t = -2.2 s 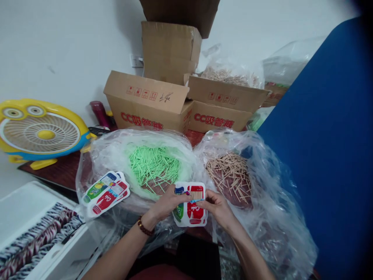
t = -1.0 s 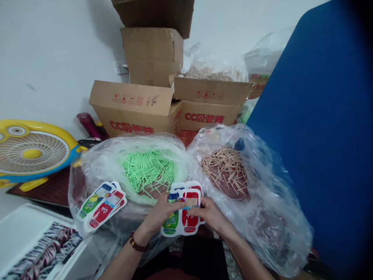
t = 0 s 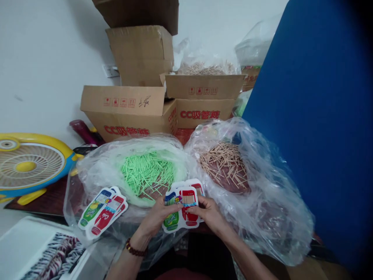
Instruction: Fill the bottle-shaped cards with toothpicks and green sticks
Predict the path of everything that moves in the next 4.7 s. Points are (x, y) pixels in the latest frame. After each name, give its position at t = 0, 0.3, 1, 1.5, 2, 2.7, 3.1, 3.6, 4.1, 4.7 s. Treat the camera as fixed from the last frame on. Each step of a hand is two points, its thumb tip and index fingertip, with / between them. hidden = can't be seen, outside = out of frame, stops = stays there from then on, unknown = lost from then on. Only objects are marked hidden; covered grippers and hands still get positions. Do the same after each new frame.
bottle-shaped card: (181, 208) (185, 210) (184, 209) (184, 211) (184, 215) (184, 214) (183, 215) (180, 213) (182, 212) (191, 201)
tan toothpick: hidden hidden hidden (213, 174) (195, 182) (187, 192) hidden hidden hidden hidden
left hand: (184, 205)/(184, 197) (190, 204)/(188, 197) (192, 202)/(192, 197) (192, 206)/(192, 200) (192, 211)/(194, 207) (192, 209)/(191, 206) (193, 209)/(193, 204) (192, 204)/(191, 199) (188, 203)/(189, 200) (181, 201)/(176, 188)
right hand: (189, 211)/(186, 202) (192, 209)/(190, 201) (234, 176)/(235, 178) (214, 169)/(213, 163) (198, 176)/(199, 169) (193, 189)/(192, 191) (195, 187)/(192, 195) (192, 184)/(190, 190) (192, 185)/(191, 185) unknown

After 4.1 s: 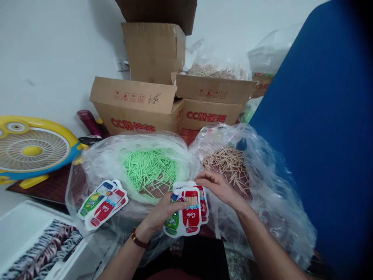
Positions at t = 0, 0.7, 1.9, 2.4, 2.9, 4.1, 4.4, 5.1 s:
bottle-shaped card: (183, 212) (193, 202) (195, 211) stops
bottle-shaped card: (101, 204) (101, 204) (100, 201) (92, 202) (83, 200) (100, 231) (107, 232) (124, 236)
bunch of green sticks: hidden hidden hidden hidden (146, 167) (148, 185) (153, 180) (149, 183)
left hand: (190, 203)/(191, 201) (183, 201)/(178, 187) (103, 196)/(100, 188) (96, 192)/(96, 190) (84, 190)/(88, 190) (107, 211)/(106, 215) unknown

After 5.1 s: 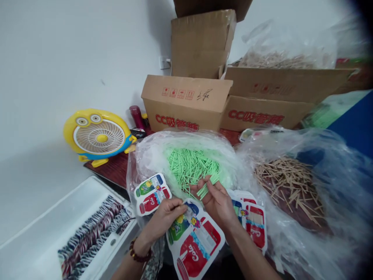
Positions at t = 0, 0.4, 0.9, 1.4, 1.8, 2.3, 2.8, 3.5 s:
bottle-shaped card: (194, 241) (201, 237) (199, 224) (199, 201) (207, 197) (210, 200) (220, 210) (247, 232)
bunch of green sticks: (207, 186) (207, 190) (191, 187) (190, 197) (196, 189) (200, 189) (208, 197) hidden
left hand: (188, 206)/(185, 217) (191, 205)/(187, 218) (190, 194)/(188, 202) (187, 190)/(190, 196) (194, 188)/(197, 186) (203, 194)/(205, 191) (222, 204)/(215, 191) (257, 224)/(249, 223)
right hand: (208, 182)/(207, 180) (208, 186)/(207, 190) (197, 187)/(188, 176) (207, 192)/(208, 198) (215, 180)/(217, 186) (220, 186)/(223, 191) (228, 194)/(231, 199) (273, 205)/(271, 213)

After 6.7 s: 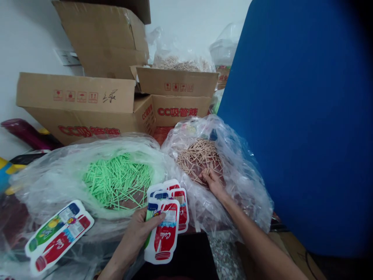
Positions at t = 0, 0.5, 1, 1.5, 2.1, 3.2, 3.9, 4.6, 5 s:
bottle-shaped card: (161, 230) (171, 222) (173, 225) (169, 215) (168, 208) (159, 205) (159, 208) (166, 217) (164, 220)
bunch of tan toothpicks: (204, 176) (212, 168) (189, 182) (179, 185) (176, 194) hidden hidden hidden hidden
tan toothpick: hidden hidden hidden hidden hidden hidden (206, 171) (173, 176) (171, 179)
left hand: (167, 215)/(168, 213) (177, 208)/(178, 210) (177, 210)/(179, 207) (175, 203)/(176, 199) (170, 196)/(167, 191) (164, 198)/(163, 190) (164, 203)/(165, 193) (170, 212)/(171, 197) (168, 216)/(168, 197)
right hand: (204, 172)/(203, 174) (213, 164)/(211, 161) (190, 178)/(189, 176) (183, 183)/(182, 171) (175, 199)/(173, 190) (201, 172)/(200, 175) (207, 172)/(200, 165) (176, 171)/(176, 165) (172, 178)/(172, 170)

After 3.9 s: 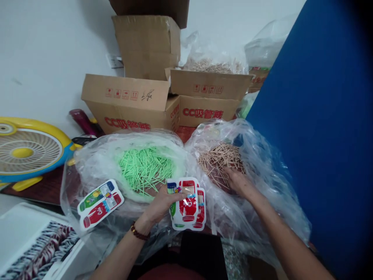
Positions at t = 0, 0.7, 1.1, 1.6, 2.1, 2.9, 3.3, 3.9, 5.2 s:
bottle-shaped card: (182, 200) (188, 209) (186, 211) (187, 210) (185, 210) (188, 211) (186, 208) hidden hidden
stack of bottle-shaped cards: (194, 214) (194, 214) (194, 214) (194, 214) (194, 214) (187, 208) (185, 205) (179, 214) (195, 210)
tan toothpick: (227, 176) (200, 173) (198, 176) (192, 186) hidden hidden hidden hidden hidden
left hand: (188, 196)/(188, 188) (193, 205)/(194, 192) (191, 208)/(191, 191) (192, 207)/(192, 194) (190, 204)/(190, 192) (180, 208)/(173, 189) (180, 208)/(167, 182) (175, 218)/(170, 198) (192, 217)/(185, 195)
right hand: (228, 176)/(222, 168) (204, 169)/(203, 163) (199, 175)/(199, 167) (196, 181)/(195, 181) (198, 183)/(193, 188) (196, 200)/(200, 190) (191, 198)/(195, 188) (187, 235)/(191, 209) (196, 223)/(197, 206)

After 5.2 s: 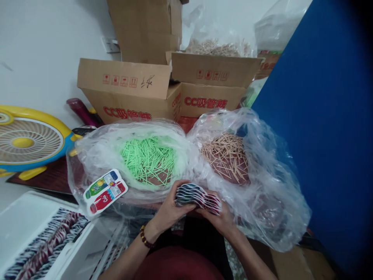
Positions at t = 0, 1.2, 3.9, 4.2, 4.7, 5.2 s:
stack of bottle-shaped cards: (198, 199) (193, 195) outside hidden hidden hidden
left hand: (194, 206)/(188, 185) (191, 199)/(189, 186) outside (61, 218)/(66, 216) (104, 178)/(102, 178) (94, 174)/(96, 175)
right hand: (199, 211)/(199, 195) (198, 203)/(194, 196) unknown

